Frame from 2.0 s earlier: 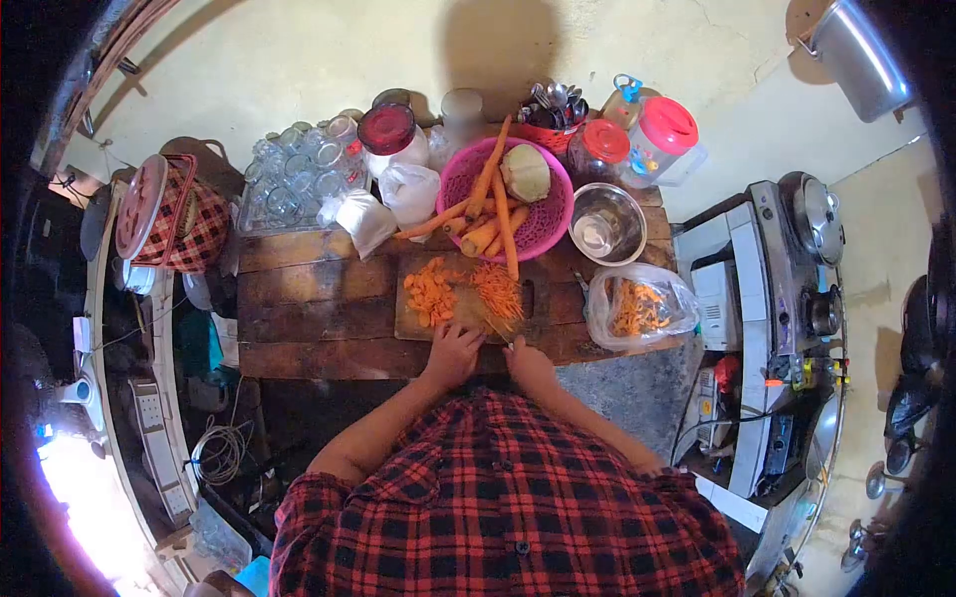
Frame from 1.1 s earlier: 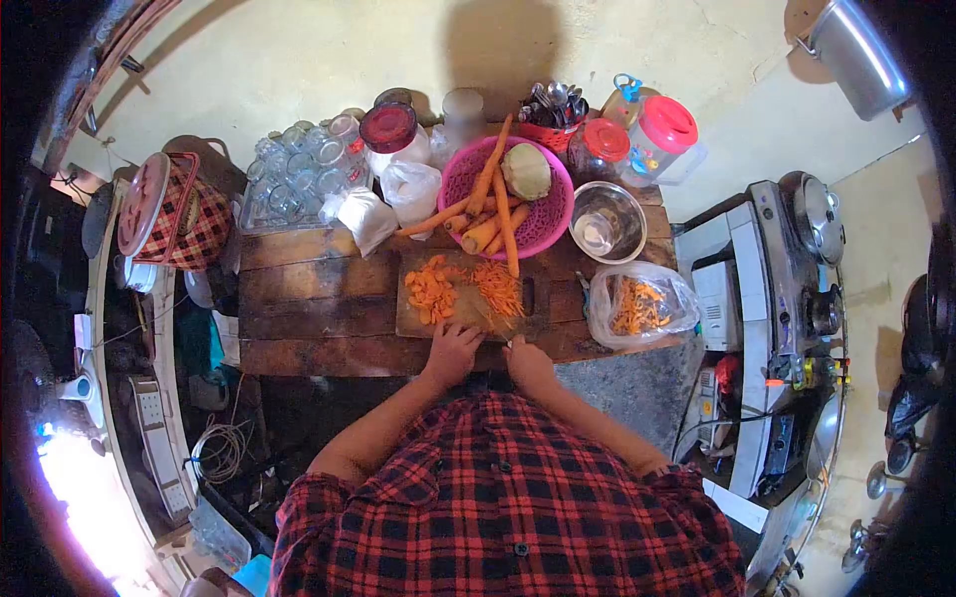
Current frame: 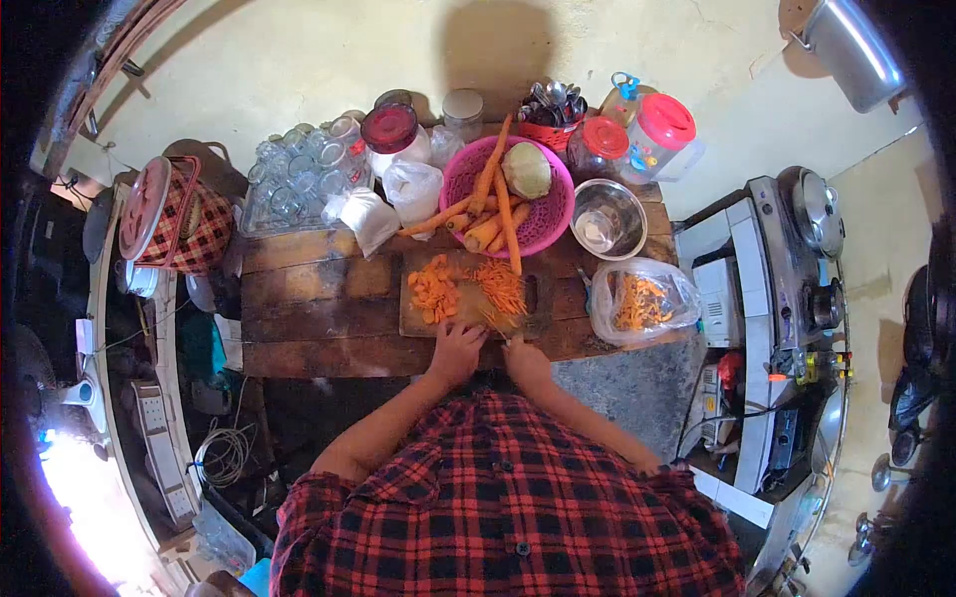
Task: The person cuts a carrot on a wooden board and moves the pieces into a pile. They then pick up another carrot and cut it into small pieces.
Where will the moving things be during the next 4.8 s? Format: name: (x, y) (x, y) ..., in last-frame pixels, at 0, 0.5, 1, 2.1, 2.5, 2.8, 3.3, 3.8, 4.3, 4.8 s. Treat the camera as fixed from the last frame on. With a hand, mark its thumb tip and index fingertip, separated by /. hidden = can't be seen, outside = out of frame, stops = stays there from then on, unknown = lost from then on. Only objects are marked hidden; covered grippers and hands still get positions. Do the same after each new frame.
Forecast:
kitchen knife: (494, 330) (487, 320) (494, 332) (488, 321) (482, 316) (483, 319) (484, 319) (525, 307) (537, 309) (532, 313)
small stack of carrot slices: (482, 325) (481, 324) (483, 326) (482, 327) (481, 327) (480, 328) (486, 321) (501, 299) (501, 288) hidden
left hand: (475, 349)/(485, 331) (474, 349)/(483, 332) (475, 351)/(484, 332) (477, 353)/(484, 334) (475, 354)/(483, 335) (474, 355)/(483, 336) (476, 358)/(482, 333) (504, 345)/(504, 309) (513, 345)/(519, 301) (491, 329)/(497, 305)
right hand: (502, 347)/(517, 345) (494, 337)/(509, 336) (502, 350)/(518, 348) (494, 339)/(507, 338) (489, 336)/(502, 331) (490, 338)/(504, 335) (494, 339)/(508, 333) (543, 333)/(554, 329) (556, 338)/(566, 333) (554, 339)/(565, 328)

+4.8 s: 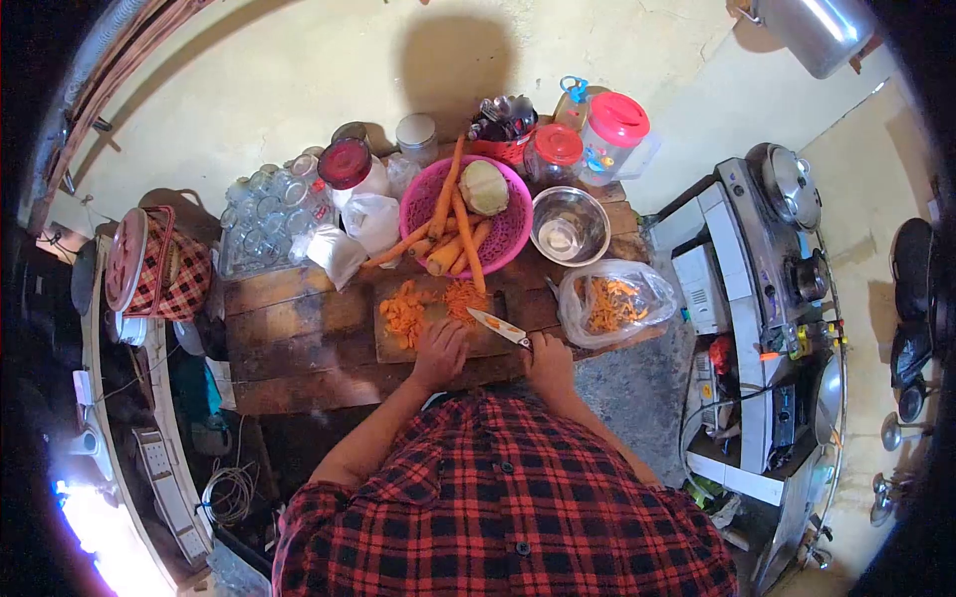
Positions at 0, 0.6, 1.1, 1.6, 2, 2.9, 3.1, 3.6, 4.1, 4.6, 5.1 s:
kitchen knife: (500, 328) (492, 329) (503, 334) (506, 343) (476, 334) (470, 341) stops
small stack of carrot slices: hidden hidden hidden (435, 307) (447, 332) (457, 341) stops
left hand: (463, 348)/(466, 324) (441, 311)/(442, 296) (495, 353)/(503, 335) (439, 312)/(436, 305) (453, 346)/(454, 340) (454, 362)/(461, 348) (450, 363)/(458, 349) stops
right hand: (526, 352)/(535, 339) (515, 350)/(526, 339) (513, 346)/(522, 337) (522, 355)/(532, 352) (496, 346)/(509, 344) (485, 359)/(498, 355) (484, 358)/(497, 354) (477, 357)/(490, 353) (483, 365)/(496, 361) (473, 358)/(486, 354) (478, 364)/(490, 360)

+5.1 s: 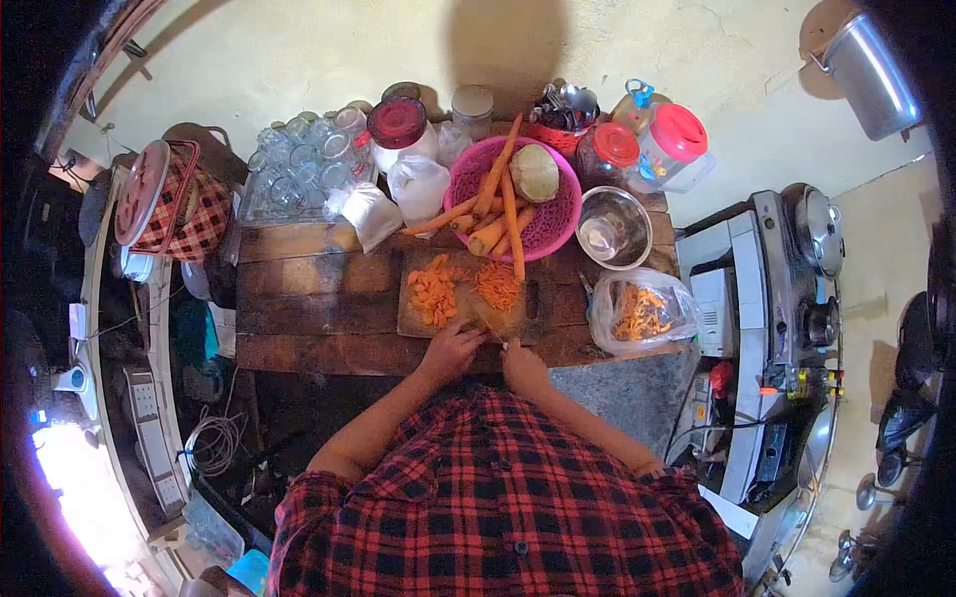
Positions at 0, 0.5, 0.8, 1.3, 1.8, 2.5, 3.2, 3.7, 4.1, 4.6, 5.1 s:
small stack of carrot slices: (481, 327) (481, 327) (480, 326) (479, 325) (491, 307) hidden hidden hidden hidden hidden hidden
left hand: (472, 351)/(484, 334) (470, 353)/(485, 335) (470, 352)/(485, 334) (468, 353)/(485, 334) (490, 345)/(497, 320) (449, 269)/(442, 257) (481, 329)/(483, 319) stops
right hand: (502, 352)/(514, 349) (494, 342)/(506, 339) (491, 342)/(504, 339) (495, 351)/(508, 348) (507, 330)/(519, 328) (512, 336)/(523, 335) (515, 343)/(528, 344) (512, 344)/(527, 345) (499, 338)/(510, 336) (495, 337)/(507, 336) (491, 333)/(502, 334)

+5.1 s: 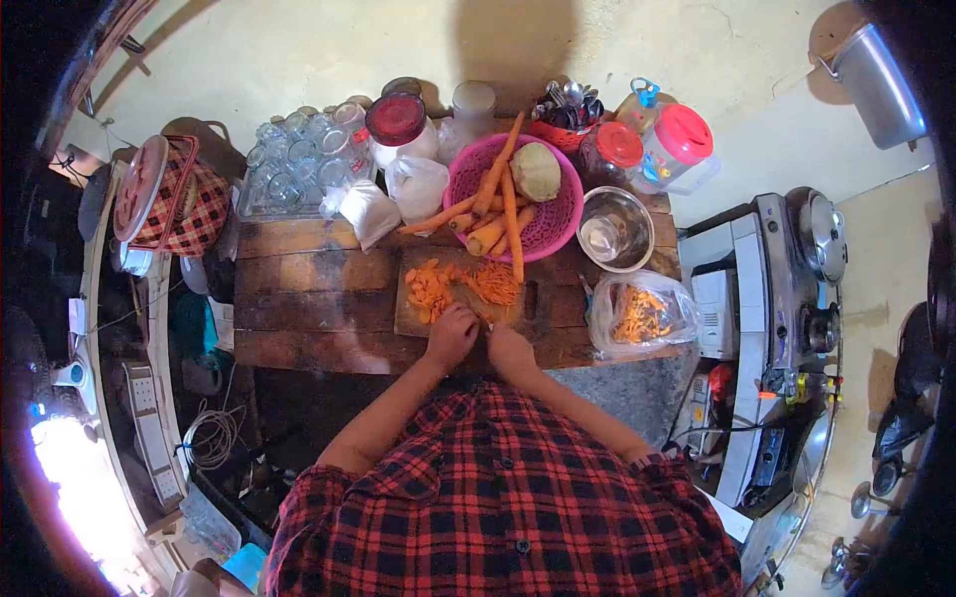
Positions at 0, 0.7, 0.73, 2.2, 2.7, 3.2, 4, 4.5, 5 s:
kitchen knife: (478, 312) (483, 315) (483, 317) (482, 330) (481, 330) (483, 330) (498, 319) stops
left hand: (476, 326)/(475, 321) (473, 328)/(473, 323) (473, 328)/(473, 323) (472, 328)/(472, 324) (473, 336)/(473, 327) (473, 338)/(473, 329) (491, 346)/(487, 320) (452, 271)/(448, 261) (474, 335)/(483, 326)
right hand: (489, 334)/(500, 334) (490, 340)/(502, 338) (491, 342)/(503, 340) (489, 352)/(501, 349) (487, 350)/(499, 346) (485, 349)/(498, 344) (504, 338)/(515, 334) (510, 343)/(520, 343) (512, 340)/(522, 341)

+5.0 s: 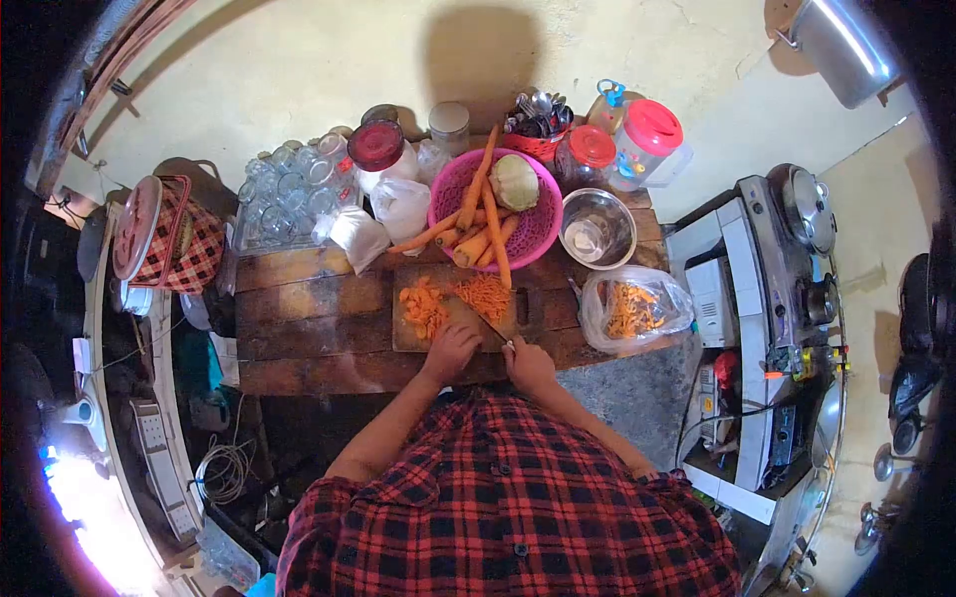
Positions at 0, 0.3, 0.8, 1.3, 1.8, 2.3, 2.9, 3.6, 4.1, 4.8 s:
left hand: (470, 344)/(477, 335) (467, 351)/(476, 340) (471, 357)/(478, 339) (468, 356)/(477, 338) (465, 357)/(476, 340) (465, 360)/(476, 341) (467, 363)/(475, 344) (486, 354)/(484, 332) (445, 287)/(443, 277) (457, 302)/(456, 289)
right hand: (507, 346)/(517, 346) (502, 358)/(514, 357) (504, 361)/(517, 359) (492, 353)/(505, 352) (494, 358)/(508, 356) (487, 350)/(499, 348) (486, 354)/(501, 352) (497, 344)/(508, 333) (506, 348)/(520, 351) (511, 341)/(524, 345)

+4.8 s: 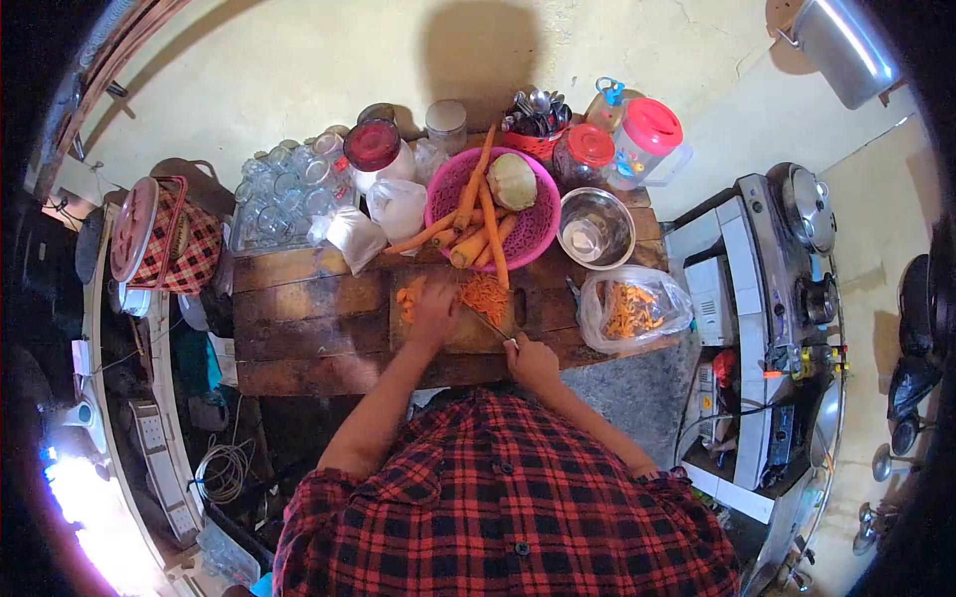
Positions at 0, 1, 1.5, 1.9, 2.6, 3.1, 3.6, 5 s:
small stack of carrot slices: (444, 294) (469, 325) (473, 321) (472, 318) (469, 318) (470, 319) (476, 306) (468, 306)
left hand: (454, 302)/(453, 290) (478, 340)/(477, 332) (472, 341)/(477, 331) (469, 337)/(475, 326) (471, 335)/(474, 326) (473, 335)/(474, 327) (478, 317)/(473, 313) (469, 327)/(471, 319)
right hand: (508, 342)/(522, 346) (498, 347)/(508, 350) (500, 359)/(513, 360) (496, 351)/(507, 357) (490, 348)/(503, 353) (484, 347)/(497, 347) (515, 349)/(527, 349) (490, 345)/(501, 349)

